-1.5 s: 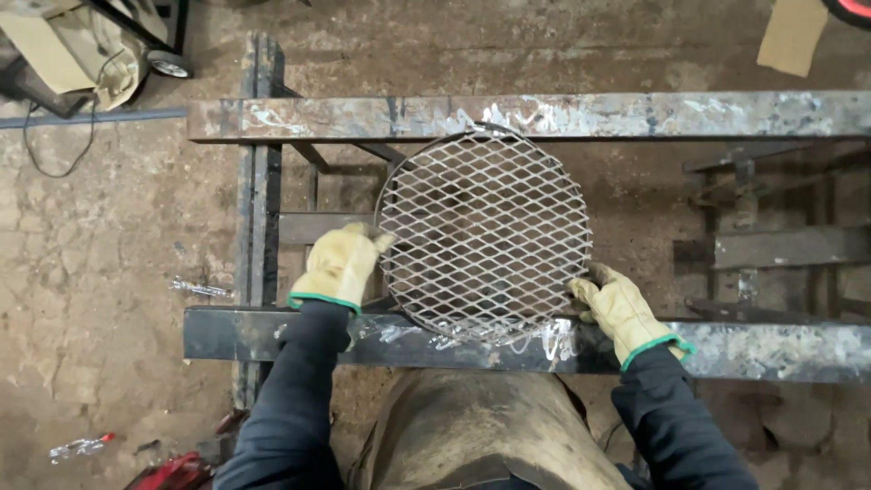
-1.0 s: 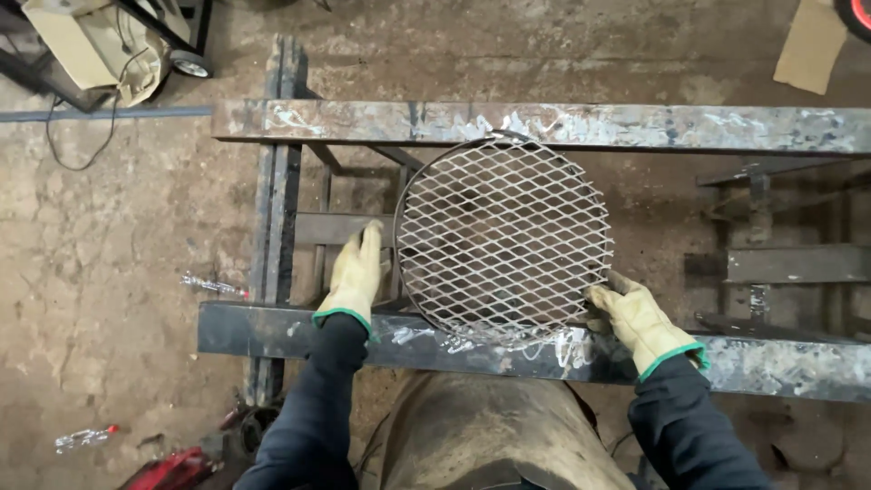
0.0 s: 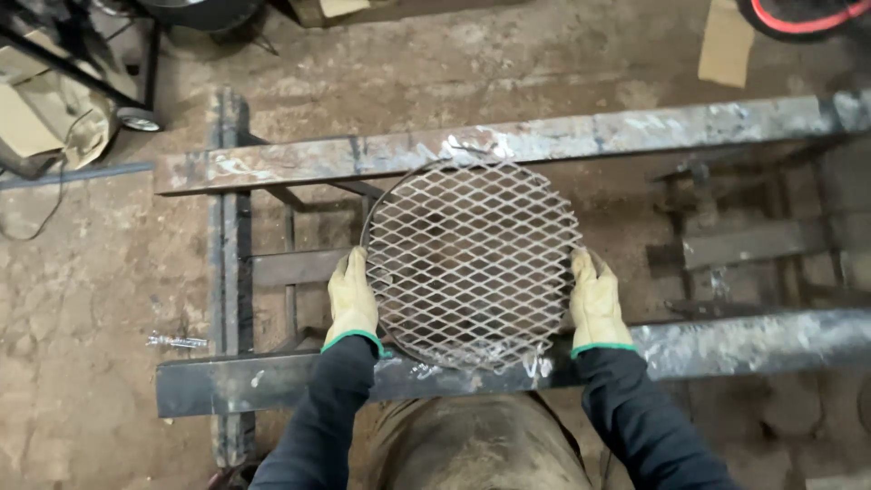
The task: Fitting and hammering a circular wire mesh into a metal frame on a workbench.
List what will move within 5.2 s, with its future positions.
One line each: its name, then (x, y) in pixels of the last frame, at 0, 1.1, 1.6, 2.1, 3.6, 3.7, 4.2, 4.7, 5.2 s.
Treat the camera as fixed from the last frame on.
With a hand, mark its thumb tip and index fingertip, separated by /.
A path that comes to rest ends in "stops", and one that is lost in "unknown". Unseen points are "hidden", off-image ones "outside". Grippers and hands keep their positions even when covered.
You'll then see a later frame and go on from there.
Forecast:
circular wire mesh: (472, 265) (709, 237) (724, 239) (730, 239) (711, 216) (709, 213) (712, 213) (708, 217) (700, 216)
metal ring frame: (468, 261) (704, 234) (717, 236) (725, 238) (709, 214) (707, 213) (712, 213) (708, 217) (700, 216)
left hand: (355, 251)/(360, 251) (610, 222)/(592, 226) (597, 214)/(636, 221) (598, 220)/(643, 221) (611, 231)/(616, 226) (605, 231)/(611, 226) (614, 235)/(615, 233) (596, 240)/(599, 235) (595, 237)/(601, 232)
right hand: (581, 254)/(580, 250) (821, 218)/(811, 220) (823, 214)/(819, 212) (826, 227)/(828, 213) (811, 240)/(818, 221) (809, 240)/(815, 218) (816, 237)/(840, 212) (810, 285)/(829, 216) (791, 285)/(817, 218)

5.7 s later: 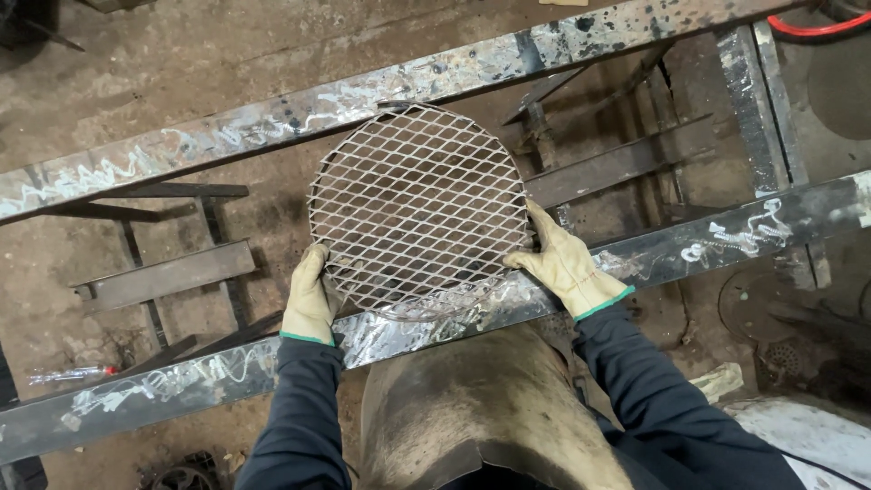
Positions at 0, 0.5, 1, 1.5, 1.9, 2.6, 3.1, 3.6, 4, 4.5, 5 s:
circular wire mesh: (418, 211) (416, 210) (440, 213) (445, 212) (445, 213) (437, 211) (428, 206) (431, 207) (434, 208) (427, 203) (426, 208)
metal ring frame: (418, 211) (416, 210) (439, 212) (445, 211) (445, 212) (437, 211) (428, 206) (431, 207) (434, 208) (427, 204) (426, 208)
left hand: (316, 248)/(333, 237) (317, 250)/(327, 241) (317, 250)/(339, 248) (348, 258)/(351, 262) (351, 258)/(354, 263) (335, 259)/(347, 255) (330, 257)/(339, 253) (334, 252)/(339, 246) (334, 248)/(340, 240) (334, 248)/(345, 237) (340, 248)/(348, 238)
right hand: (500, 265)/(528, 197) (518, 244)/(528, 217) (520, 245)/(550, 196) (529, 241)/(556, 196) (528, 244)/(556, 195) (568, 181)/(549, 198) (542, 223)/(554, 193) (514, 291)/(545, 216) (495, 329)/(507, 312) (461, 312)/(466, 312) (467, 315)/(469, 306)

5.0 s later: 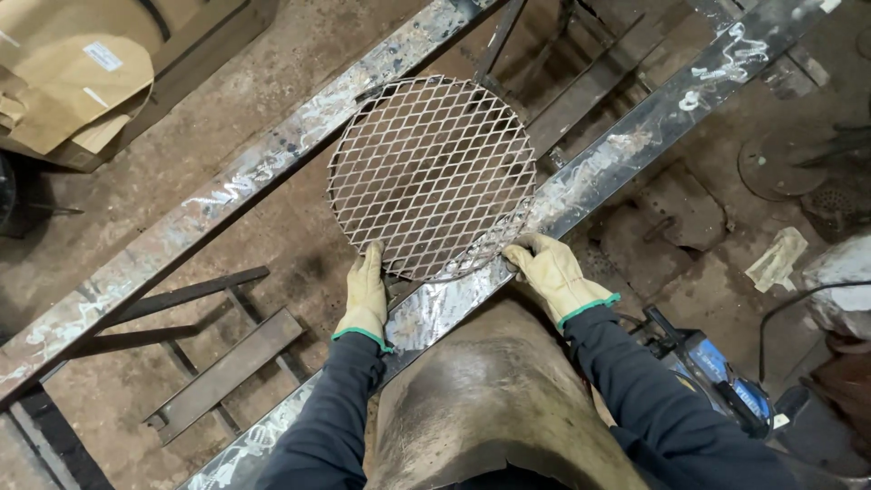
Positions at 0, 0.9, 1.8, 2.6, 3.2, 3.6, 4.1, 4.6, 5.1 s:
circular wire mesh: (431, 178) (431, 178) (438, 177) (435, 175) (434, 174) (423, 179) (411, 183) (407, 177) (404, 170)
left hand: (375, 250)/(377, 245) (377, 255)/(378, 245) (404, 251)/(400, 252) (368, 252)/(389, 246) (364, 250)/(394, 245) (359, 250)/(379, 246) (338, 238)/(347, 227) (343, 227)/(349, 229) (344, 225)/(345, 230)
right hand: (513, 250)/(511, 245) (512, 250)/(513, 250) (508, 246)/(516, 254) (510, 245)/(521, 251) (523, 234)/(521, 242) (534, 244)/(540, 248) (396, 270)/(371, 215) (390, 266)/(366, 212) (385, 247)/(365, 197)

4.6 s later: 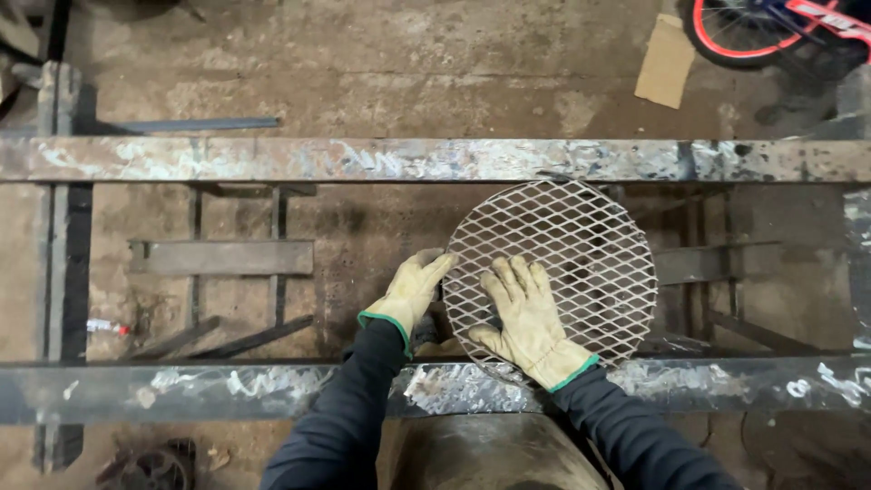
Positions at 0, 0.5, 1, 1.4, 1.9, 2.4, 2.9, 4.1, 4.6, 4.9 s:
circular wire mesh: (550, 282) (554, 276) (578, 282) (578, 278) (573, 282) (580, 280) (585, 283) (596, 272) (592, 274) (592, 279)
metal ring frame: (548, 282) (546, 278) (579, 282) (586, 277) (576, 282) (591, 279) (599, 280) (617, 260) stops
left hand: (451, 259)/(448, 255) (453, 257)/(443, 253) (562, 300)/(522, 252) (658, 364)/(635, 289) (659, 362)/(636, 289) (664, 363)/(634, 288) (670, 368)/(632, 291) (669, 368)/(636, 292) (669, 368)/(635, 294) (674, 339)/(633, 269)
right hand: (472, 335)/(488, 274) (491, 330)/(506, 272) (682, 256)/(676, 246) (640, 282)/(634, 282) (654, 296)/(635, 285) (651, 300)/(638, 266) (639, 289)/(645, 252) (614, 215)/(606, 183) (615, 205)/(601, 186) (615, 206)/(604, 186)

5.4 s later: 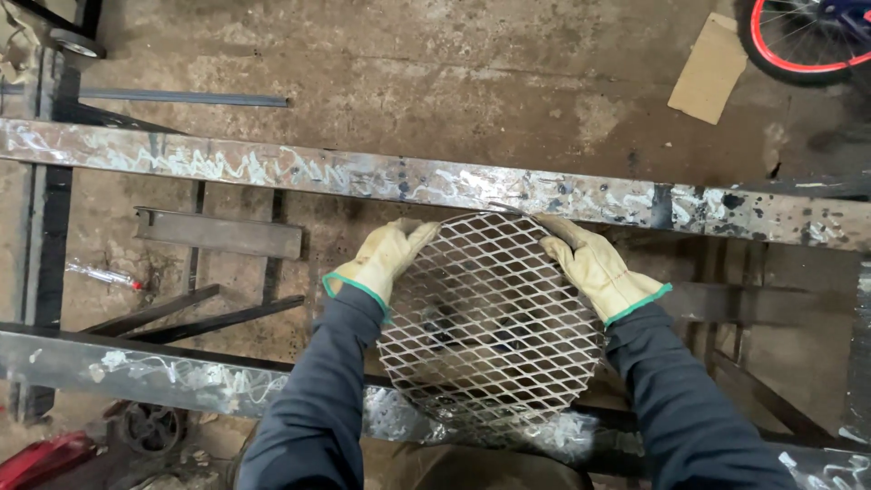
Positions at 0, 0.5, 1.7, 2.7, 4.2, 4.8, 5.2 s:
left hand: (406, 215)/(417, 225) (437, 232)/(429, 233) (403, 241)/(420, 229) (434, 221)/(423, 220) (427, 226)/(420, 226) (432, 227)/(423, 226) (436, 228)/(426, 228)
right hand: (558, 244)/(543, 216) (555, 245)/(547, 221) (558, 250)/(543, 226) (588, 236)/(569, 229) (567, 246)/(569, 230) (535, 241)/(554, 214) (535, 243)/(554, 216)

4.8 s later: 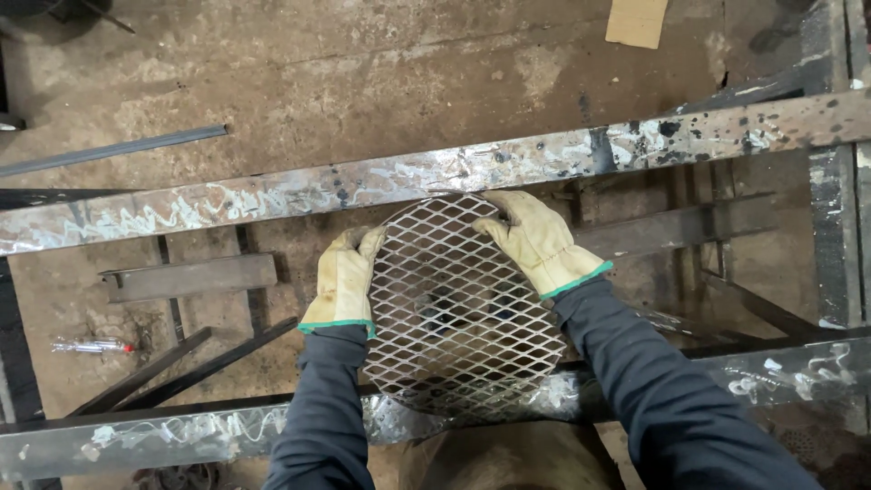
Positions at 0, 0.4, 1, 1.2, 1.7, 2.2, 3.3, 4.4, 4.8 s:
circular wire mesh: (460, 305) (458, 305) (463, 308) (468, 305) (470, 300) (479, 303) (488, 290) (482, 290) (469, 272)
metal ring frame: (460, 304) (458, 303) (463, 307) (468, 304) (470, 299) (479, 302) (487, 289) (482, 289) (468, 273)
left hand: (378, 231)/(370, 232) (381, 231)/(374, 233) (389, 231)/(375, 232) (374, 231)/(391, 226) (393, 229)/(396, 221) (413, 233)/(408, 230) (401, 227)/(415, 216) (375, 337)/(389, 305) (367, 326)/(376, 306)
right hand: (475, 224)/(489, 192) (476, 226)/(490, 194) (483, 226)/(495, 194) (498, 221)/(502, 197) (512, 211)/(510, 190) (523, 209)/(519, 187) (525, 203)/(532, 184) (523, 203)/(523, 179) (547, 258)/(598, 218)

